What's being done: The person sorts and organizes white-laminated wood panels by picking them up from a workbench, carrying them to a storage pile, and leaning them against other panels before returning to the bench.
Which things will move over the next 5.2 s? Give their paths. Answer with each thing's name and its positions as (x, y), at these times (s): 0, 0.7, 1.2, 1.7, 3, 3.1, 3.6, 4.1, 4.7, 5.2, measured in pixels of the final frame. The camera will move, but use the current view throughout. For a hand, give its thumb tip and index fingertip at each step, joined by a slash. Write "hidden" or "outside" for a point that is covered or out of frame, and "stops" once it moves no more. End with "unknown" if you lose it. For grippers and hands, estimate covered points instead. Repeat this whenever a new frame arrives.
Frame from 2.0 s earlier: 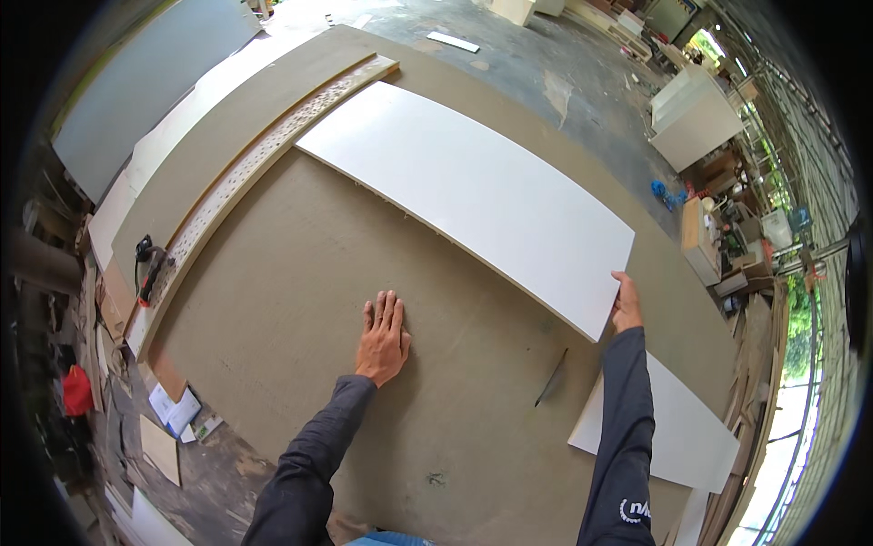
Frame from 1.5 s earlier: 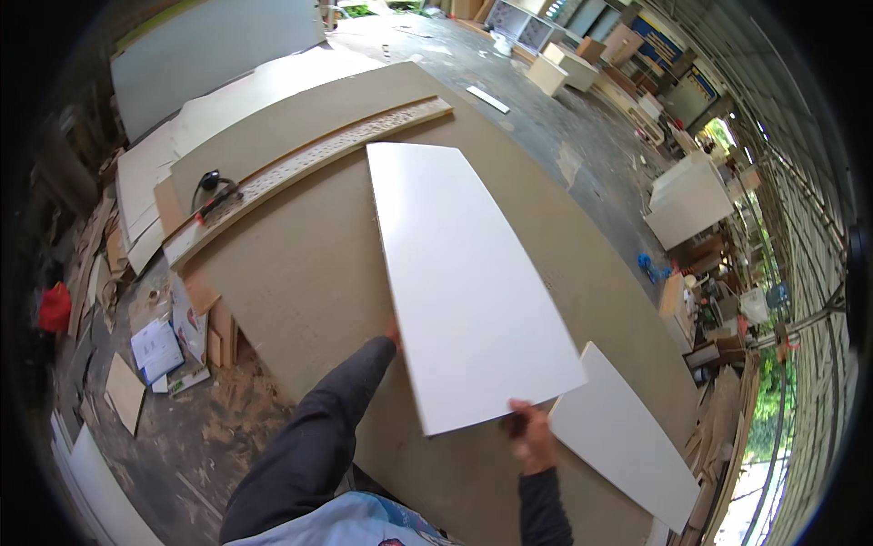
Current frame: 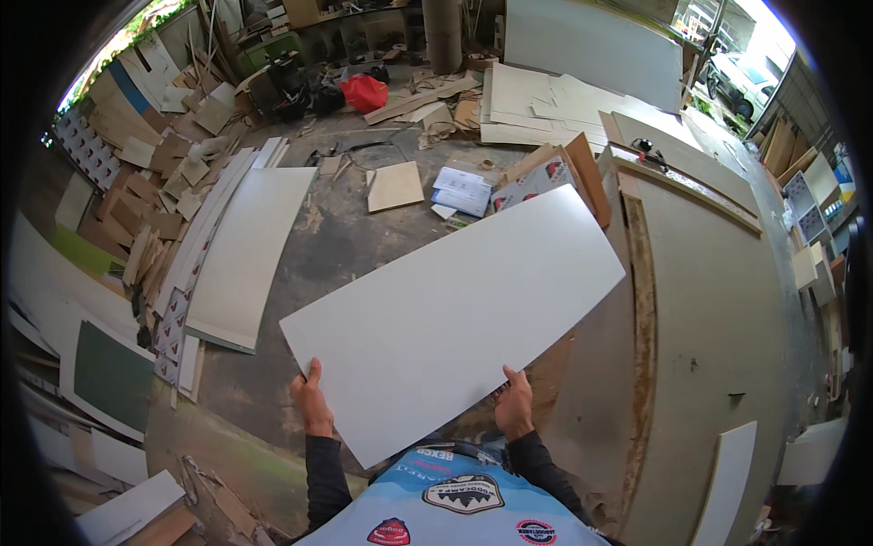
white laminated panel: (457, 314) (324, 359) (314, 309) (317, 299) (340, 285) stops
long white laminated panel: (727, 485) (727, 485) (727, 485) (727, 485) (727, 485) (727, 485) (727, 485) outside outside outside
left hand: (316, 361)/(324, 363) (242, 390)/(251, 397) (246, 306)/(256, 316) (267, 311)/(271, 320) (398, 351)/(401, 351) (413, 353)/(416, 353) (632, 435)/(631, 434) (704, 439)/(707, 423) (712, 440)/(706, 437) (643, 518)/(644, 516)
right hand: (509, 369)/(508, 361) (341, 352)/(347, 353) (325, 314)/(324, 310) (307, 317)/(310, 315) (461, 487)/(464, 488) (464, 493)/(467, 495) (478, 526)/(478, 524) (506, 531)/(504, 527) (521, 533)/(520, 530) outside

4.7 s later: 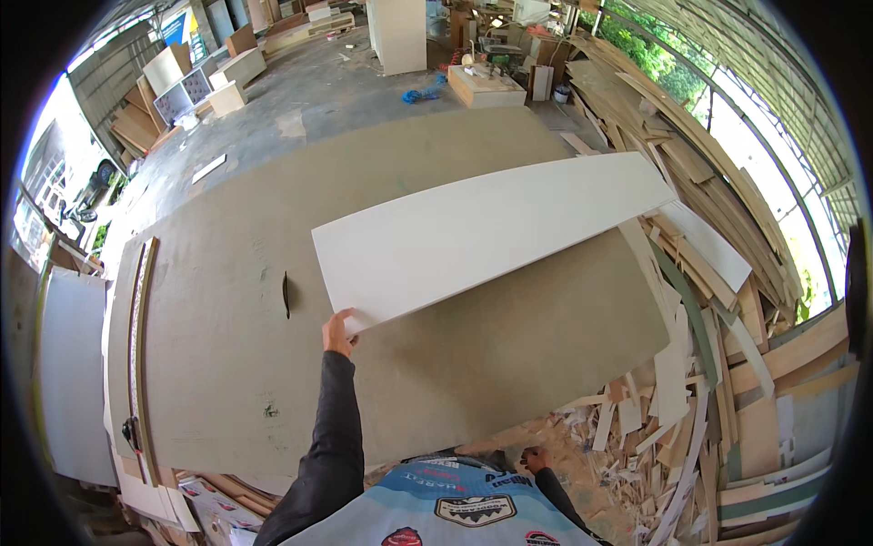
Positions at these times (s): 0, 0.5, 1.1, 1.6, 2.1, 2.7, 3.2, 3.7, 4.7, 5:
long white laminated panel: (491, 228) (513, 298) (451, 431) (341, 460) (275, 464) (249, 434) (246, 428) (238, 403) (261, 391) (263, 389)
left hand: (348, 310)/(349, 313) (458, 422)/(457, 412) (380, 541)/(381, 537) (244, 536)/(244, 535) (195, 500)/(193, 500) (191, 477)/(187, 475) (186, 465)/(180, 467) (181, 441)/(173, 449) (224, 442)/(224, 411) (218, 447)/(223, 408)
right hand: (525, 454)/(523, 451) (546, 437)/(546, 438) (570, 431)/(546, 429) (475, 464)/(469, 459) (355, 482)/(355, 481) (324, 475)/(323, 475) (316, 466)/(316, 466) (306, 436)/(306, 445) (353, 436)/(348, 412) (360, 434)/(349, 408)

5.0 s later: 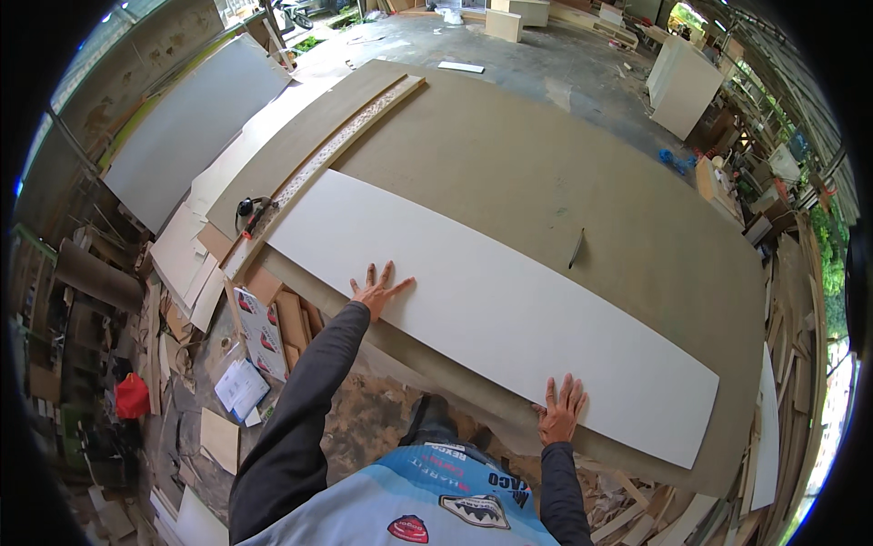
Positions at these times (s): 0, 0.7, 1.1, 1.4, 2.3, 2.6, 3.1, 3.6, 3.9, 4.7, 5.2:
long white laminated panel: (491, 300) (520, 295) (496, 287) (499, 285) (523, 297) (522, 290) (515, 282) (522, 280) (523, 276) (525, 258) (526, 253)
left hand: (365, 305)/(412, 277) (396, 300)/(435, 270) (393, 302)/(433, 268) (393, 301)/(432, 268) (392, 294)/(433, 261) (394, 291)/(434, 260) unknown
right hand: (538, 403)/(554, 378) (550, 387)/(569, 363) (570, 398)/(585, 376) (572, 398)/(585, 375) (572, 395)/(586, 369) (575, 392)/(587, 366) (577, 385)/(590, 361) (581, 380)/(593, 352) (582, 376)/(594, 349) (589, 359)/(601, 334) (592, 350)/(603, 326)

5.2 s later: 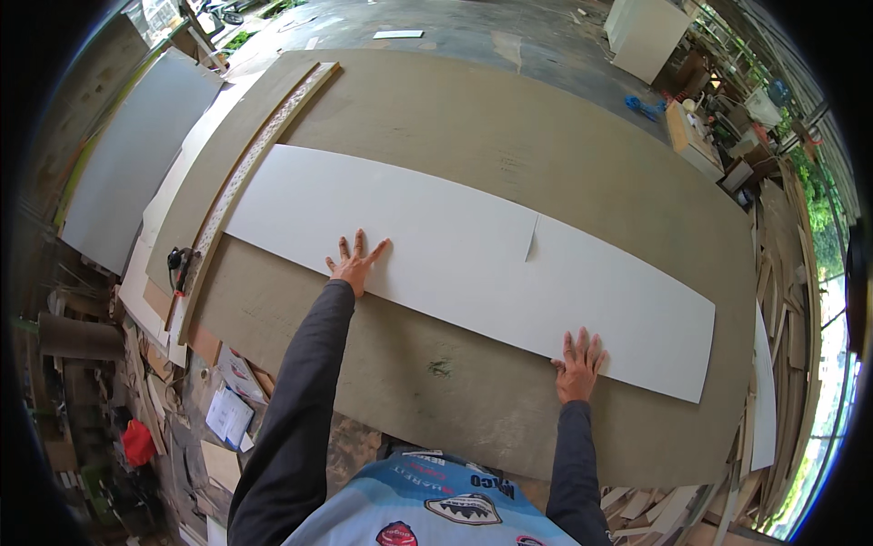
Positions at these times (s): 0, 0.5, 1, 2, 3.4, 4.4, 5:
long white laminated panel: (471, 257) (482, 251) (490, 246) (501, 230) (501, 211) (437, 141) (435, 134)
short white laminated panel: hidden hidden hidden hidden hidden (669, 301) (677, 344)
right hand: (558, 359)/(568, 333) (561, 354)/(570, 326) (562, 344)/(572, 317) (564, 325)/(576, 302) unknown

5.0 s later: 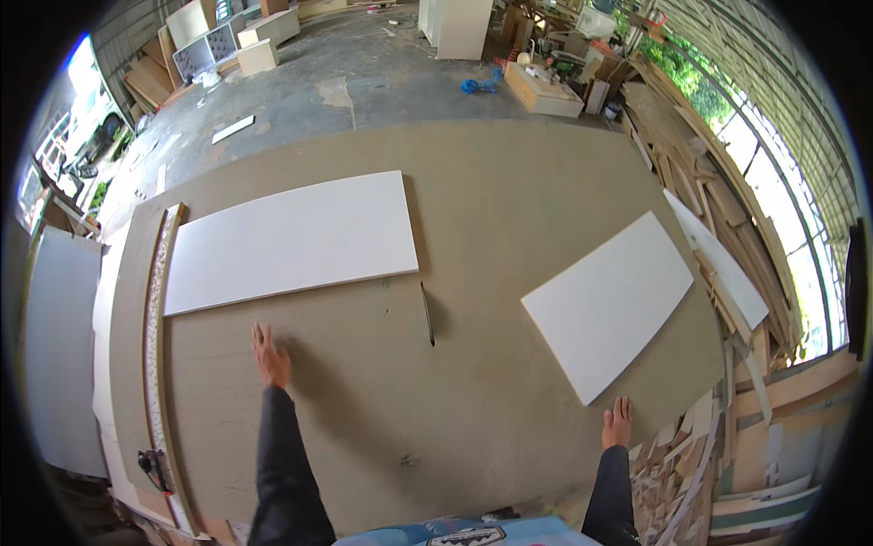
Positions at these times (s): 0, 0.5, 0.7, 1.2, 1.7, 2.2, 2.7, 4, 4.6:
long white laminated panel: (293, 242) (293, 242) (293, 242) (293, 242) (293, 242) (293, 242) (293, 242) (253, 334) (346, 507)
left hand: (277, 350)/(267, 325) (381, 484)/(369, 468) (436, 474)/(424, 457) (470, 475)/(455, 458) (465, 483)/(449, 469) (419, 474)/(402, 463) (384, 426)/(358, 416) (396, 420)/(366, 411) outside
right hand: (608, 411)/(619, 398) (645, 420)/(651, 422) (670, 396)/(665, 401) (685, 375)/(677, 380) (681, 369)/(676, 372) (700, 355)/(697, 357) (485, 197)/(485, 200) (413, 295)/(418, 299) outside

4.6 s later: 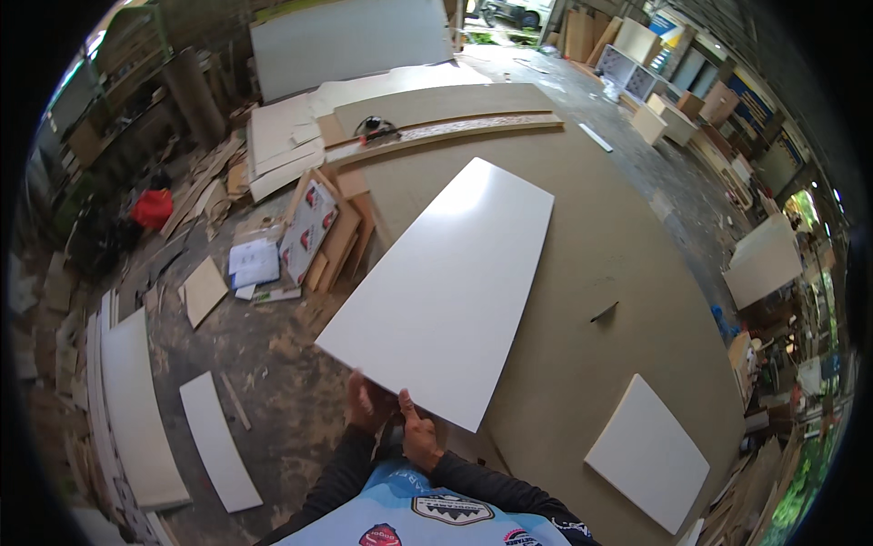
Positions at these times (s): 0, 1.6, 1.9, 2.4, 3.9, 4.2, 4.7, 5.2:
long white laminated panel: (450, 287) (185, 491) (171, 461) (182, 439) hidden hidden outside outside
short white laminated panel: (649, 455) (649, 455) (649, 455) (649, 455) (649, 455) (649, 455) (646, 436) (653, 438)
left hand: (364, 367)/(386, 363) (193, 525)/(191, 523) (173, 489)/(173, 490) (176, 477)/(178, 473) (418, 495)/(423, 494) (499, 456)/(503, 454) (626, 373)/(629, 357) (624, 373)/(636, 345)
right hand: (396, 411)/(404, 394) (224, 484)/(227, 489) (210, 453)/(213, 453) (302, 490)/(307, 486) outside outside outside outside

